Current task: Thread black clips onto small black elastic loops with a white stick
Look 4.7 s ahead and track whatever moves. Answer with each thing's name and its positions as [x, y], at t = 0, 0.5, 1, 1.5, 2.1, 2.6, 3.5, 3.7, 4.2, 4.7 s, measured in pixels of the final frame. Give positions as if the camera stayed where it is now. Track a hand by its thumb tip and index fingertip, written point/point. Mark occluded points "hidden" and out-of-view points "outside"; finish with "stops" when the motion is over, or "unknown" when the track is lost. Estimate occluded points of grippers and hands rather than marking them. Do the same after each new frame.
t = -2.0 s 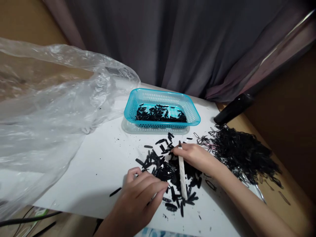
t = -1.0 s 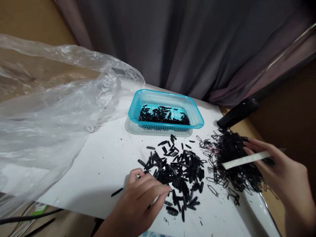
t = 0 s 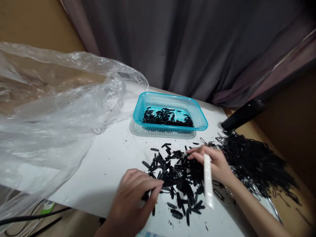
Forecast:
white stick: [208, 180] [247, 181] [243, 181] [252, 176] [252, 179] [249, 180] [254, 181] [285, 176] [283, 175] [250, 164]
small black clip: hidden hidden hidden [198, 151] [201, 158] [200, 158] [191, 149] [188, 142] hidden hidden
left hand: [155, 185]/[162, 187] [145, 161]/[150, 156] [162, 147]/[162, 149] [200, 156]/[195, 150] [200, 162]/[192, 160] [200, 163]/[199, 158] [192, 149]/[191, 150] [190, 145]/[187, 145] [181, 153]/[184, 151] [187, 158]/[188, 155]
right hand: [194, 155]/[199, 163] [212, 150]/[193, 155] [203, 156]/[193, 160] [212, 154]/[209, 160] [211, 154]/[206, 160] [207, 156]/[204, 161] [215, 151]/[212, 154] [241, 144]/[238, 148] [257, 141]/[231, 142] [233, 149]/[208, 154]

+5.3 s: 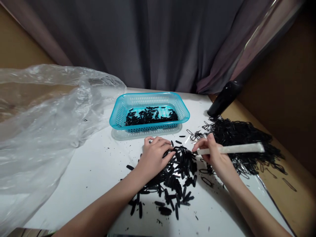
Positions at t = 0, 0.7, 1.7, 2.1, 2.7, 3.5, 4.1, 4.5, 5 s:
white stick: [230, 149] [215, 175] [210, 182] [224, 176] [219, 172] [206, 167] [214, 176] [202, 175] [215, 178]
left hand: [174, 152]/[175, 152] [179, 155]/[178, 151] [159, 149]/[163, 152] [165, 157]/[169, 158] [178, 188]/[182, 154] [171, 163]/[170, 159] [178, 183]/[182, 153] [171, 155]/[177, 145] [162, 144]/[159, 154]
right hand: [209, 134]/[194, 153] [182, 150]/[188, 155] [179, 157]/[183, 164] [193, 147]/[195, 154] [196, 154]/[206, 154] [201, 154]/[206, 156] [197, 166]/[205, 159] [187, 157]/[198, 159] [196, 159]/[208, 164]

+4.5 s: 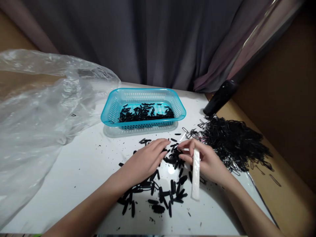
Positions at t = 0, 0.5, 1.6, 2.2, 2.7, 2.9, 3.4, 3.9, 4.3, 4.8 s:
white stick: [196, 173] [209, 176] [212, 214] [242, 187] [242, 148] outside outside [279, 234] [186, 190] [190, 183]
left hand: [166, 153]/[172, 143] [157, 142]/[153, 153] [155, 137]/[154, 151] [157, 144]/[159, 147] [156, 140]/[158, 142] [158, 141]/[159, 143] [174, 189]/[172, 185] [176, 180]/[175, 180] [167, 191]/[170, 195] [171, 190]/[172, 192]
right hand: [182, 155]/[193, 157] [191, 157]/[202, 162] [181, 231]/[191, 211] [197, 179]/[196, 197] [209, 138]/[194, 142] outside outside [221, 206]/[206, 194] [179, 192]/[169, 191] [182, 186]/[176, 193]

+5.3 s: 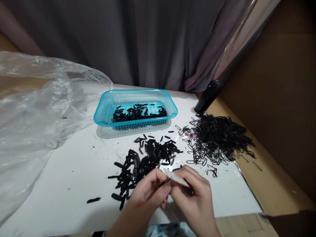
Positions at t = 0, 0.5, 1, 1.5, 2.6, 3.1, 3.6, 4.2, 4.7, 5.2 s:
white stick: [176, 178] [192, 167] [192, 158] [221, 143] [186, 183] [211, 222] [207, 221] [214, 163] [193, 192] [187, 198]
small black clip: [167, 181] [175, 189] [178, 196] [165, 197] hidden hidden hidden hidden hidden hidden
black elastic loop: hidden hidden [187, 192] [209, 148] hidden hidden hidden hidden hidden hidden
small black clip: hidden hidden hidden hidden hidden [180, 200] [177, 209] hidden hidden hidden
left hand: [168, 181]/[166, 190] [179, 190]/[168, 203] [182, 204]/[173, 215] [169, 206]/[169, 198] [161, 182]/[166, 180] [175, 195]/[177, 202] [183, 217]/[180, 215] [163, 177]/[170, 172] [168, 176]/[173, 177] [171, 179]/[175, 181]
right hand: [172, 184]/[168, 188] [176, 180]/[185, 197] [185, 173]/[195, 183] [209, 148]/[211, 161] [190, 175]/[184, 177] [186, 199]/[188, 203] [194, 188]/[192, 195] [213, 158]/[205, 153] [185, 177]/[179, 176] [183, 177]/[179, 179]

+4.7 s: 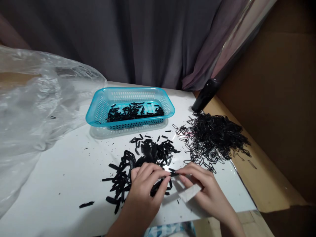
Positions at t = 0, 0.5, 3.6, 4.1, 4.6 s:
white stick: [190, 193] [184, 200] hidden hidden [172, 180]
small black clip: hidden [174, 178] hidden hidden [147, 199]

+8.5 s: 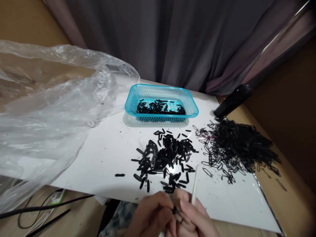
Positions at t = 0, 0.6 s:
white stick: [195, 184] [232, 178]
small black clip: [174, 210] [171, 204]
left hand: [168, 210]/[175, 224] [166, 201]/[161, 213]
right hand: [184, 195]/[185, 216] [205, 173]/[202, 175]

